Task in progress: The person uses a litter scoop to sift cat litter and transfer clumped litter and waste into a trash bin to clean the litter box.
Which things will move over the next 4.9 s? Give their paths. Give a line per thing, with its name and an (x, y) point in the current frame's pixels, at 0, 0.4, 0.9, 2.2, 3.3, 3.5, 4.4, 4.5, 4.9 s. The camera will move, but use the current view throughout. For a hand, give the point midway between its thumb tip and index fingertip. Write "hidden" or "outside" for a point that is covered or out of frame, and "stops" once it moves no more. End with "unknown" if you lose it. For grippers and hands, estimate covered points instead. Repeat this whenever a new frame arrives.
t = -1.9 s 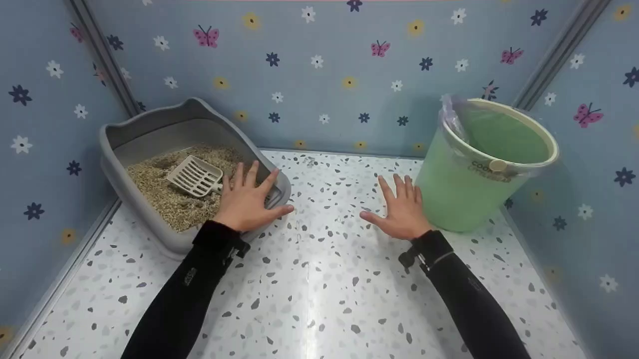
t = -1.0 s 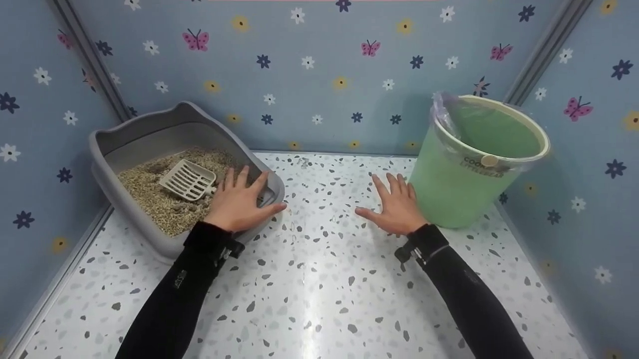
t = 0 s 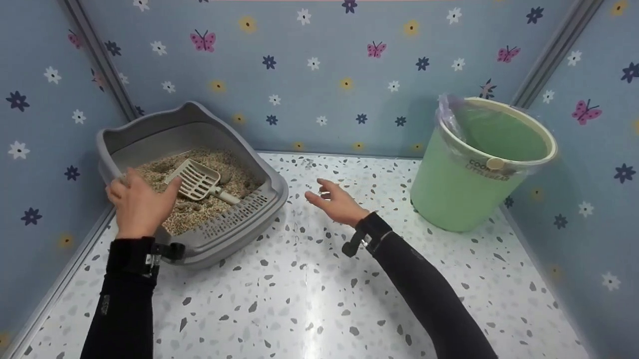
gray litter box: (190, 183) (190, 183) (190, 184) (204, 185) (259, 191) (265, 192) (291, 201) (293, 201) (303, 209)
left hand: (146, 167) (127, 181) (134, 191) (147, 189) (198, 181) (203, 181) (230, 186) (232, 187) (240, 190)
right hand: (306, 183) (287, 189) (275, 191) (281, 194) (319, 196) (318, 194) (342, 213) (344, 215) (352, 224)

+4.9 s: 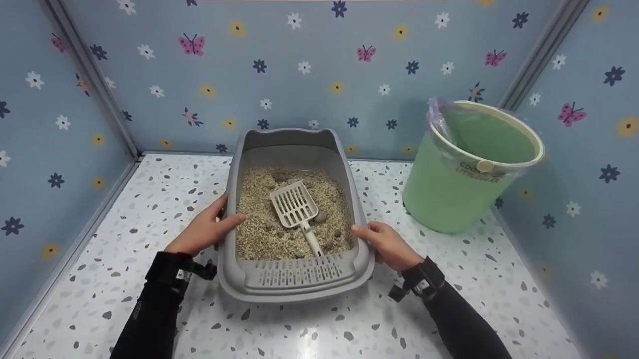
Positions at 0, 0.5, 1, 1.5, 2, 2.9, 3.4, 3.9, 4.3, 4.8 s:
gray litter box: (296, 213) (300, 221) (303, 225) (302, 225) (304, 226) (306, 222) (307, 219) stops
left hand: (231, 196) (237, 202) (237, 207) (239, 207) (240, 206) (242, 199) (244, 196) stops
right hand: (345, 228) (352, 237) (355, 246) (355, 246) (357, 250) (362, 244) (361, 241) stops

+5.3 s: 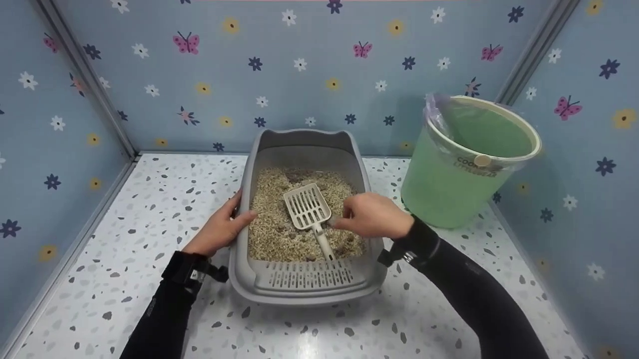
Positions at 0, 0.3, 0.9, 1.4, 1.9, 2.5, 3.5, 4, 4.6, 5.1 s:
beige slotted litter scoop: (310, 210) (310, 210) (305, 210) (306, 203) (304, 192) (319, 185) (335, 210) (343, 222) (332, 216) (294, 231)
right hand: (332, 221) (320, 231) (314, 233) (317, 219) (321, 205) (337, 172) (334, 185) (338, 186) (338, 196) (306, 223)

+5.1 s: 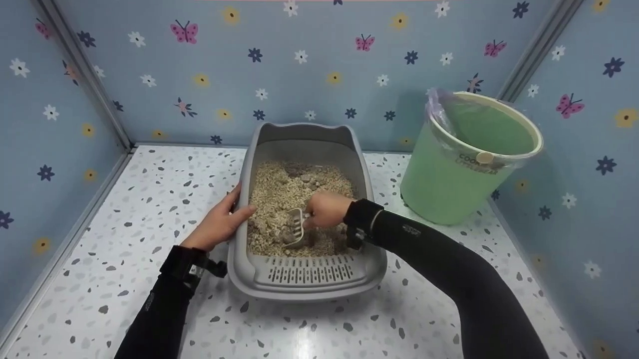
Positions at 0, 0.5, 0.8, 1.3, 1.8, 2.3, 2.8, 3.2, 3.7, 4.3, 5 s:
beige slotted litter scoop: (295, 226) (283, 227) (279, 226) (275, 223) (275, 223) (273, 224) (273, 217) (272, 219) (273, 215) (282, 192) (300, 168)
gray litter clumps: (283, 230) (276, 231) (274, 229) (271, 224) (272, 223) (271, 223) (270, 216) (271, 219) (271, 214) (279, 189) (298, 163)
right hand: (305, 218) (296, 220) (294, 218) (294, 217) (290, 218) (289, 221) (289, 217) (289, 218) (291, 215) (298, 203) (312, 188)

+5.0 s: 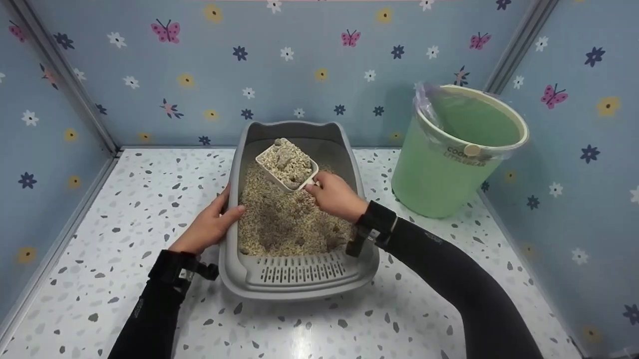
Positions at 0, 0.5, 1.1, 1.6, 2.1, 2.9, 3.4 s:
beige slotted litter scoop: (290, 167) (294, 166) (300, 182) (295, 170) (306, 184) (308, 184) hidden
gray litter clumps: (287, 162) (291, 162) (296, 178) (292, 166) (303, 181) (306, 183) hidden
right hand: (302, 186) (299, 185) (310, 198) (305, 193) (308, 195) (311, 198) unknown

